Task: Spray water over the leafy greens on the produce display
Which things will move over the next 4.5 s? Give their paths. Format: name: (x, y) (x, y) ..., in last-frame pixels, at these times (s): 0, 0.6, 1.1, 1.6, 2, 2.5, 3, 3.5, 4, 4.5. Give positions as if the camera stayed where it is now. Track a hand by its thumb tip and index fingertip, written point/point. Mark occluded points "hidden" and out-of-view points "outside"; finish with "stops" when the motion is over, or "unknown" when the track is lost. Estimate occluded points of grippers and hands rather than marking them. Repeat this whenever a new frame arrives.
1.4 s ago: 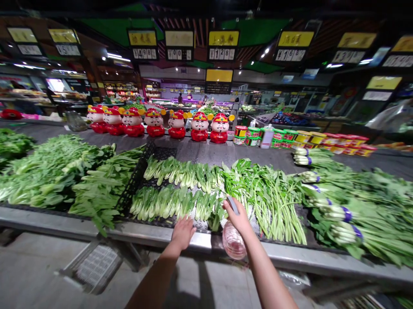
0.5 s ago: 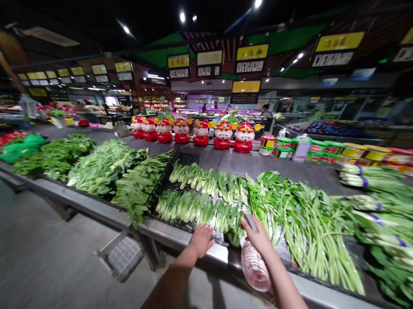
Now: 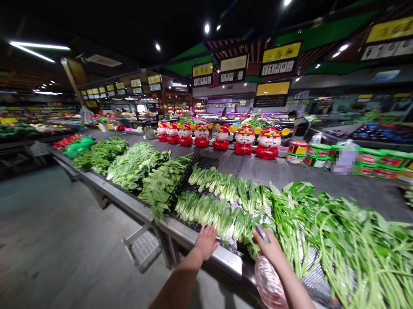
pink translucent spray bottle: (269, 279) (256, 271) (247, 270) (234, 261) (230, 260) (224, 254) (243, 265) (270, 291) outside outside
left hand: (221, 242)/(219, 230) (212, 241)/(209, 227) (207, 236)/(204, 224) (207, 239)/(204, 226) (206, 240)/(203, 227) (207, 241)/(203, 227) (207, 238)/(203, 225) (226, 244)/(222, 229) (230, 243)/(227, 231) (236, 245)/(232, 234)
right hand: (252, 228)/(252, 230) (240, 226)/(241, 233) (228, 227)/(228, 232) (217, 224)/(217, 227) (212, 222)/(214, 227) (205, 222)/(206, 227) (225, 225)/(225, 228) (249, 241)/(250, 246) (263, 253)/(263, 258) (276, 256)/(276, 262)

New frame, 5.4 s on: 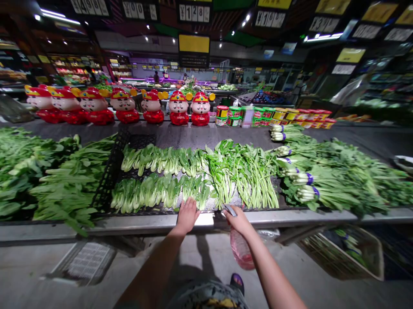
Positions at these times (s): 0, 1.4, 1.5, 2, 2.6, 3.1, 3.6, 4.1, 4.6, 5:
pink translucent spray bottle: hidden (248, 210) (245, 209) (245, 209) (256, 201) (264, 202) (271, 203) (277, 200) (284, 201) (296, 200)
left hand: (200, 210)/(197, 201) (218, 207)/(214, 199) (218, 207)/(214, 200) (217, 208)/(215, 199) (217, 207)/(215, 199) (218, 206)/(215, 201) (230, 203)/(226, 198) (235, 203)/(231, 198) (243, 201)/(239, 197) (250, 203)/(245, 198)

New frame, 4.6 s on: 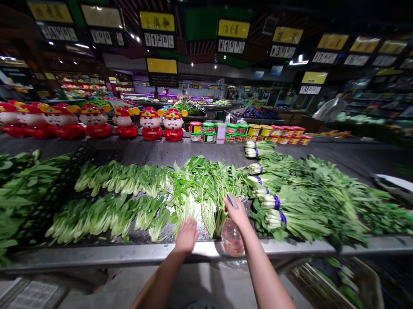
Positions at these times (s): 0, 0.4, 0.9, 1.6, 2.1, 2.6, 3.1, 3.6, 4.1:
pink translucent spray bottle: (232, 234) (244, 234) (251, 239) (261, 247) (265, 252) (268, 256) (269, 256) (272, 262) (273, 282)
left hand: (199, 230)/(199, 223) (208, 232)/(206, 224) stops
right hand: (225, 198)/(224, 202) (235, 200)/(234, 203) unknown

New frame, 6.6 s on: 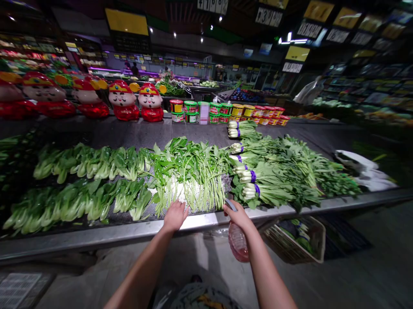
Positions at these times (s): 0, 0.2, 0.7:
pink translucent spray bottle: (238, 239) (239, 242) (230, 229)
right hand: (224, 205)/(226, 210) (224, 207)/(228, 213) (218, 197)/(216, 200)

